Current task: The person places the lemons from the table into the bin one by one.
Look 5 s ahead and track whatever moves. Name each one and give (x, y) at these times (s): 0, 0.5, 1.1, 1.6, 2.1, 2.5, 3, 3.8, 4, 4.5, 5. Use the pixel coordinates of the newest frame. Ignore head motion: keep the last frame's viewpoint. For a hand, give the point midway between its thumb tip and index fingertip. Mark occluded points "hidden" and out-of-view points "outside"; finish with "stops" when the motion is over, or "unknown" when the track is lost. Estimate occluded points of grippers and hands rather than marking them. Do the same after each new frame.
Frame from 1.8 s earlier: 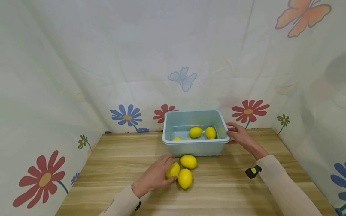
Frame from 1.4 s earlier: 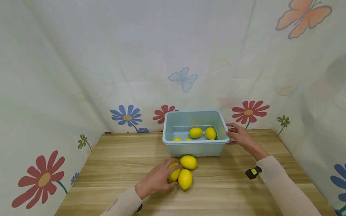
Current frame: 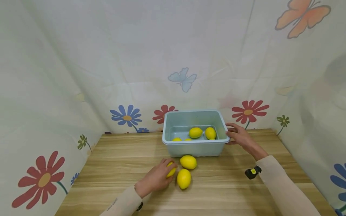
yellow lemon: (170, 170) (172, 165) (175, 155) (174, 139) (175, 128) (177, 122) (177, 121) (178, 124) (180, 132) stops
left hand: (173, 169) (174, 166) (177, 157) (176, 139) (177, 128) (179, 123) (178, 122) (180, 124) (180, 123) (182, 120) (180, 122)

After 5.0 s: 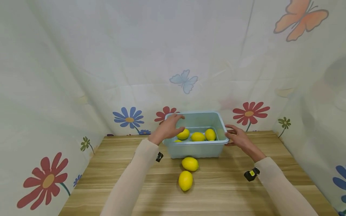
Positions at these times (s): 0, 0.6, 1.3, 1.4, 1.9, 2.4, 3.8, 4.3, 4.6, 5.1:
yellow lemon: (185, 181) (185, 181) (185, 181) (185, 181) (185, 181) (186, 181) (186, 180) (186, 182) (185, 179) (183, 168)
left hand: (181, 123) (184, 131) (185, 146) (185, 149) (189, 165) (190, 174) (188, 182) (187, 184) (186, 182) (184, 171)

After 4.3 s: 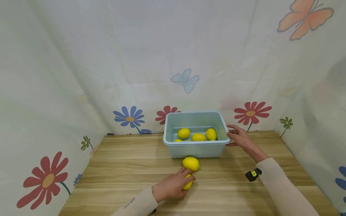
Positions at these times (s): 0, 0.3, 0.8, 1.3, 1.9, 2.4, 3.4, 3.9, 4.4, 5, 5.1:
yellow lemon: (187, 182) (186, 179) (184, 168) (183, 159) (181, 146) (183, 136) (184, 125) (184, 125) (182, 125) (180, 128) (180, 133)
left hand: (187, 183) (187, 182) (185, 171) (184, 161) (183, 148) (183, 139) (185, 128) (186, 127) (183, 127) stops

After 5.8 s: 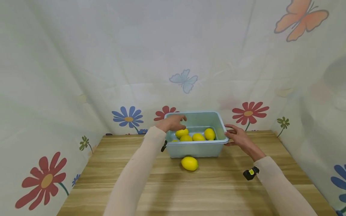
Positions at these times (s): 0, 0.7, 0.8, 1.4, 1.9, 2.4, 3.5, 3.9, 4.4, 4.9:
left hand: (183, 124) (182, 125) (182, 126) (184, 131) (187, 137) (190, 145) (192, 162) stops

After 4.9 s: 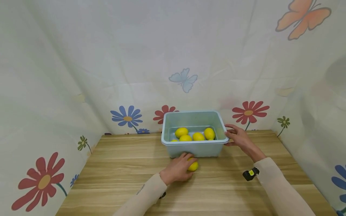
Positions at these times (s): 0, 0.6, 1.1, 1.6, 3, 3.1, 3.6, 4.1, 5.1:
yellow lemon: (191, 164) (193, 171) (194, 169) (196, 165) (186, 132) (185, 130) (184, 123) (183, 119) (179, 121)
left hand: (192, 164) (192, 171) (194, 169) (196, 166) (186, 134) (186, 132) (184, 124) (183, 120) (178, 122)

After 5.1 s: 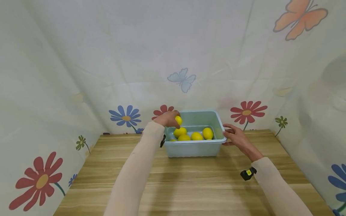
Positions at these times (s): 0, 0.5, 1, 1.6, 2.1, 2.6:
yellow lemon: (177, 121) (177, 123) (173, 137) stops

